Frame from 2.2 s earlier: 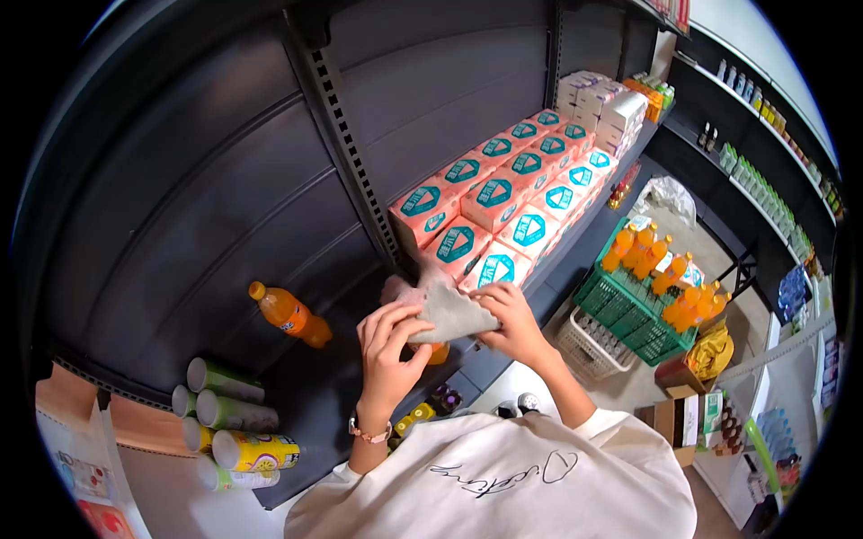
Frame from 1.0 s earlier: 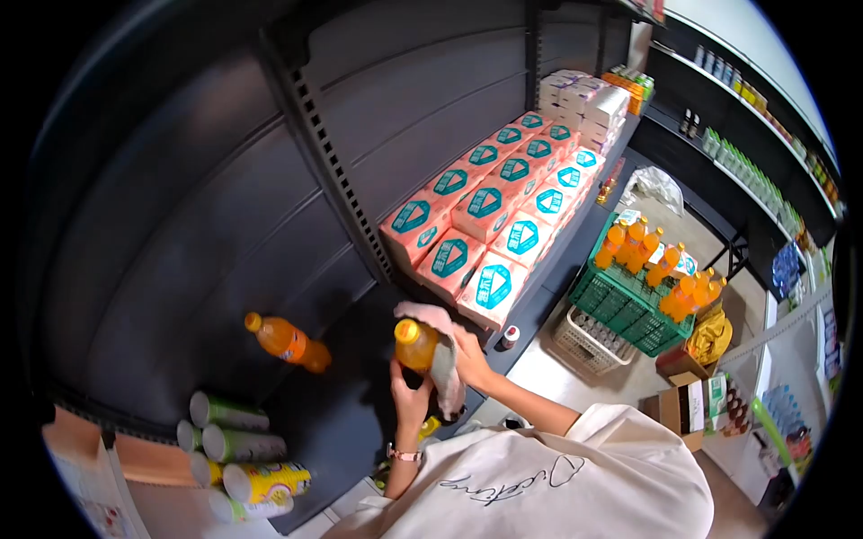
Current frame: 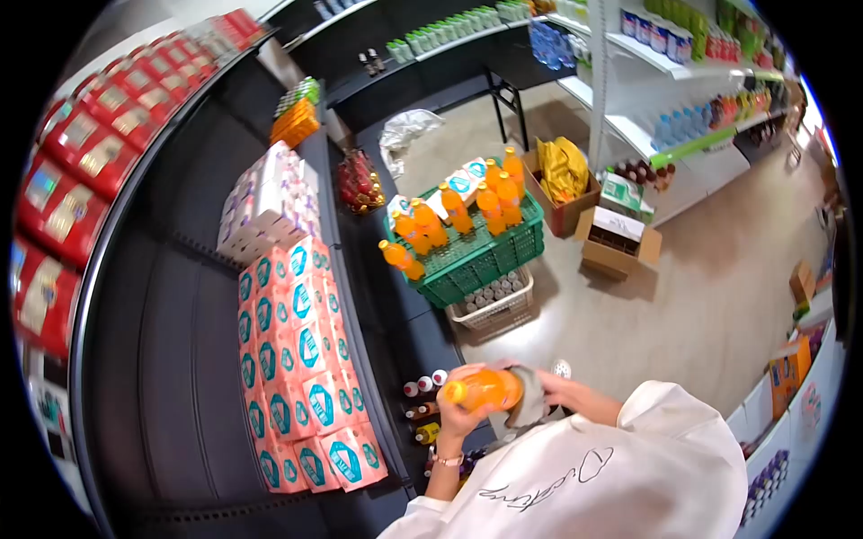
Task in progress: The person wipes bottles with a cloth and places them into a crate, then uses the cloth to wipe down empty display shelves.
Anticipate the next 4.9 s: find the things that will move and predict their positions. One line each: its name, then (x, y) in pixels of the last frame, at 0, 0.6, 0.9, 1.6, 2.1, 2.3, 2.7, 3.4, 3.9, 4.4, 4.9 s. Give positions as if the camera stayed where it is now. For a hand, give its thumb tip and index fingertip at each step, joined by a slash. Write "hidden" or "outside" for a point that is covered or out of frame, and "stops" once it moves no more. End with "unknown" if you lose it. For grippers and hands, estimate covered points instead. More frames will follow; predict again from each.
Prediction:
pink and grey cloth: (525, 400) (601, 315) (571, 307) (524, 209) (568, 158) (581, 141) (590, 138) (562, 120) (566, 124) (556, 114) (500, 126)
orange soda bottle: (487, 391) (585, 287) (541, 263) (460, 192) (478, 109) (491, 112) (493, 135) (491, 139) stops
left hand: (495, 404)/(476, 373) (588, 283)/(580, 271) (539, 253)/(527, 251) (461, 176)/(453, 174) (478, 91)/(472, 88) (488, 93)/(484, 92) (493, 120)/(488, 122) (494, 123)/(490, 124) (486, 121)/(483, 121) (482, 117)/(473, 111) (455, 126)/(447, 127)
right hand: (508, 370)/(492, 380) (595, 298)/(584, 303) (569, 289)/(557, 293) (543, 200)/(526, 198) (577, 151)/(574, 151) (586, 136)/(587, 138) (601, 133)/(593, 134) (575, 114)/(564, 115) (581, 118)/(568, 118) (571, 105)/(555, 108) (499, 104)/(480, 115)

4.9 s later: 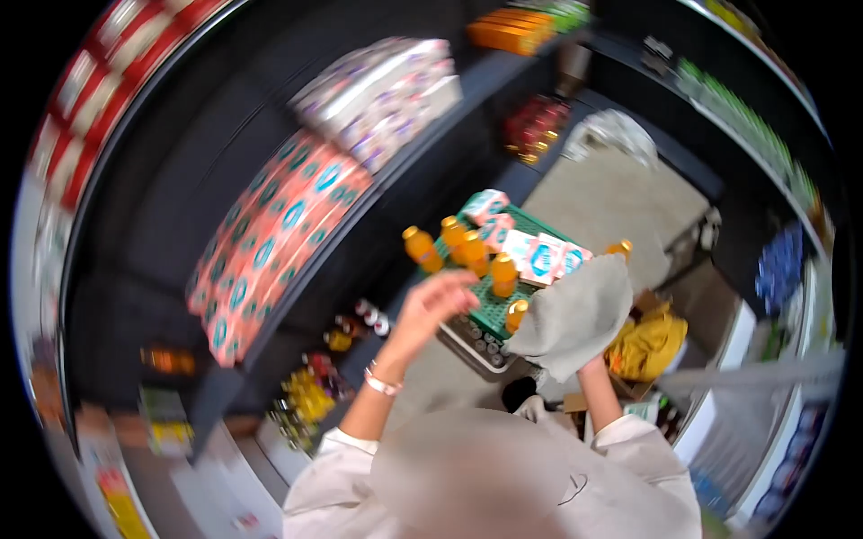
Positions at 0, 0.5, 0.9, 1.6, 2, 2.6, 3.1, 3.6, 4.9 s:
pink and grey cloth: (576, 315) (365, 424) (293, 448) (228, 382) (215, 381) (220, 387) (242, 504) outside outside
orange soda bottle: (169, 361) (169, 361) (169, 361) (169, 361) (169, 361) (188, 386) (230, 491) outside outside
left hand: (463, 297)/(473, 277) (191, 424)/(180, 410) (191, 459)/(180, 455) (188, 390)/(185, 389) (166, 363)/(158, 370) (189, 394)/(178, 379) (230, 507)/(226, 491) outside outside
right hand: (613, 298)/(586, 276) (382, 395)/(349, 385) (287, 417)/(268, 417) (231, 365)/(222, 371) (221, 371)/(211, 371) (212, 393)/(216, 387) (233, 500)/(246, 491) outside outside

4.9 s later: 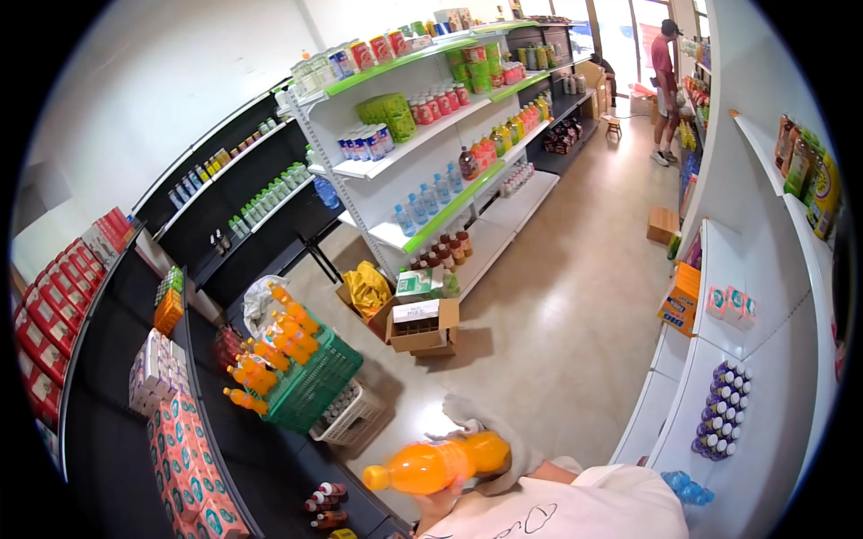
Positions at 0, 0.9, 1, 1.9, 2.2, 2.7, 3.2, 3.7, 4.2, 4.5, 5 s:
pink and grey cloth: (502, 442) (499, 445) (499, 448) (509, 442) (510, 446) (446, 449) (437, 435) (322, 427) (262, 417) (246, 384) (244, 366)
orange soda bottle: (440, 465) (436, 472) (442, 471) (473, 466) (473, 458) (459, 450) (333, 449) (232, 430) (178, 392) (178, 352) (189, 319)
left hand: (465, 477)/(414, 449) (475, 470)/(420, 453) (488, 471)/(430, 448) (513, 473)/(488, 442) (511, 467)/(498, 444) (510, 467)/(503, 441) (380, 438)/(391, 435) (326, 429)/(338, 429) (281, 425)/(294, 422) (278, 404)/(288, 403) (257, 389)/(250, 382)
right hand: (465, 451)/(461, 416) (467, 457)/(462, 424) (466, 458)/(461, 426) (472, 460)/(466, 428) (470, 459)/(463, 427) (466, 457)/(458, 426) (424, 452)/(415, 423) (316, 449)/(303, 426) (256, 434)/(247, 414) (244, 393)/(237, 381) (238, 366)/(239, 370)

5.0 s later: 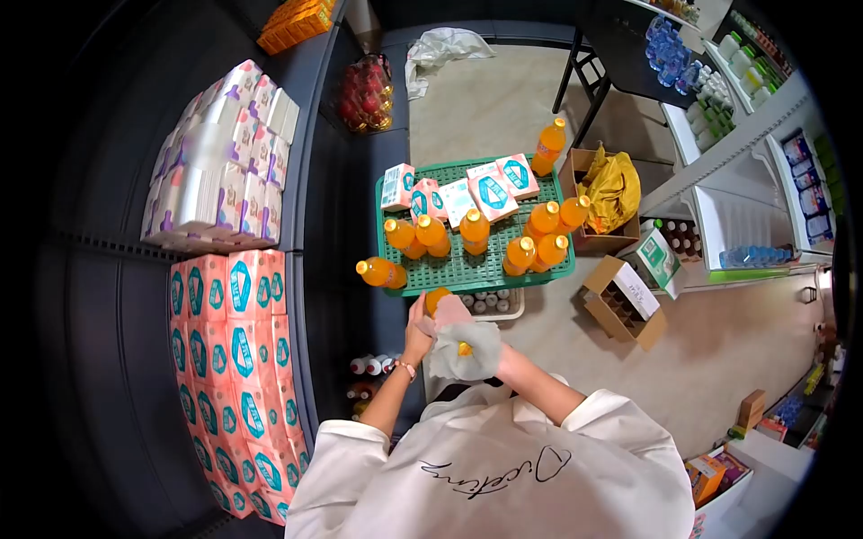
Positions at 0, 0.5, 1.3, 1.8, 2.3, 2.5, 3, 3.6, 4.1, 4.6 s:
pink and grey cloth: (465, 344) (468, 315) (543, 253) (461, 302) outside outside outside outside outside (287, 529)
orange soda bottle: (448, 318) (462, 189) (423, 210) (370, 291) hidden hidden hidden hidden hidden hidden
left hand: (433, 319)/(425, 293) (441, 287)/(445, 271) (447, 279)/(433, 270) (446, 322)/(426, 309) (489, 518)/(487, 518) (575, 520)/(573, 519) (616, 472)/(617, 468) outside outside (288, 523)/(271, 517)
right hand: (450, 328)/(446, 334) (462, 302)/(450, 300) (555, 256)/(560, 236) (496, 273)/(460, 246) outside outside outside outside outside outside

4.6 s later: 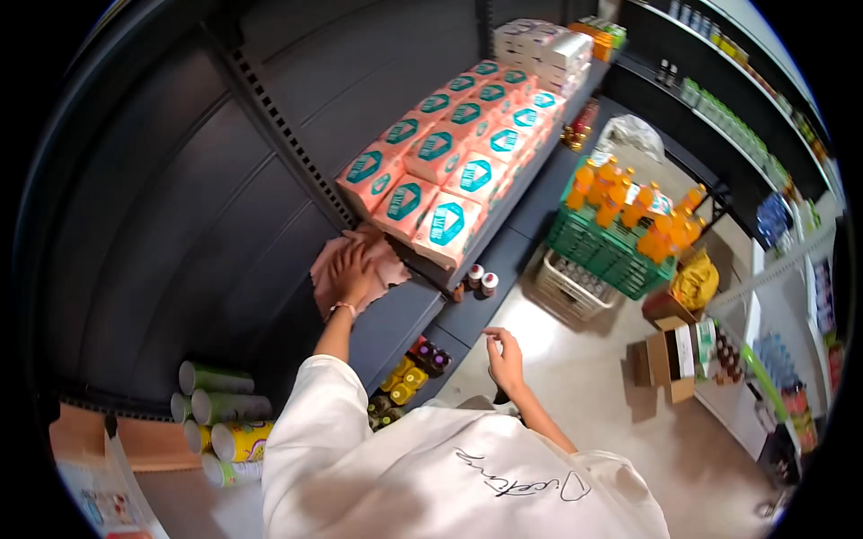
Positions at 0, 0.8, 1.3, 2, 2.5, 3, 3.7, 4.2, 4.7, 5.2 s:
pink and grey cloth: (356, 271) (298, 341) (414, 290) (332, 364) (283, 360) (291, 379) (387, 301) (353, 326) (295, 354) (295, 366)
left hand: (370, 264)/(359, 245) (307, 328)/(289, 320) (438, 276)/(418, 257) (349, 359)/(328, 342) (292, 350)/(272, 343) (298, 366)/(278, 364) (379, 331)/(366, 326) (543, 467)/(547, 466) (512, 461)/(514, 459) (455, 508)/(457, 503)
right hand: (486, 341)/(484, 334) (369, 395)/(358, 386) (531, 368)/(527, 364) (397, 361)/(393, 349) (331, 364)/(321, 342) (357, 321)/(346, 300) (366, 315)/(356, 312) (332, 357)/(318, 333) (276, 380)/(264, 364) (278, 392)/(264, 378)

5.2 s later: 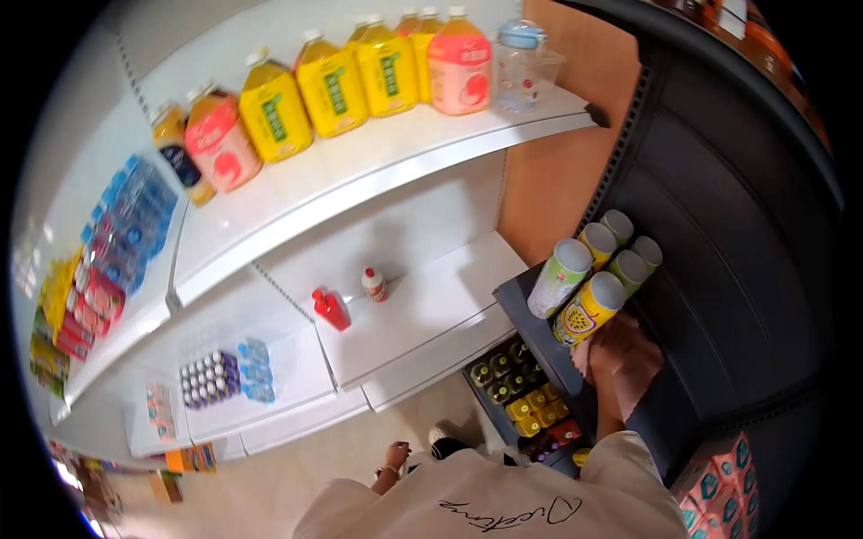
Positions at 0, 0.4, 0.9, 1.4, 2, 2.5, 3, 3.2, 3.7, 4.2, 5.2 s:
pink and grey cloth: (622, 361) (591, 381) (646, 466) (656, 472) (662, 455) (675, 430) (655, 426) (663, 403) (623, 421) (639, 365) (673, 436)
left hand: (408, 442)/(409, 442) (411, 428)/(414, 430) (430, 468)/(432, 467) (596, 491)/(601, 487) (657, 457)/(670, 436) (673, 433)/(685, 416) (648, 426)/(665, 406) (662, 403)/(674, 382) (618, 413)/(631, 393) (643, 356)/(651, 337) (685, 430)/(697, 417)
right hand: (601, 333)/(616, 321) (565, 358)/(585, 345) (631, 438)/(655, 430) (631, 485)/(652, 479) (651, 473)/(669, 474) (669, 441)/(687, 442) (650, 438)/(671, 437) (658, 415)/(678, 413) (625, 419)/(646, 413) (646, 360)/(662, 353) (681, 433)/(694, 428)

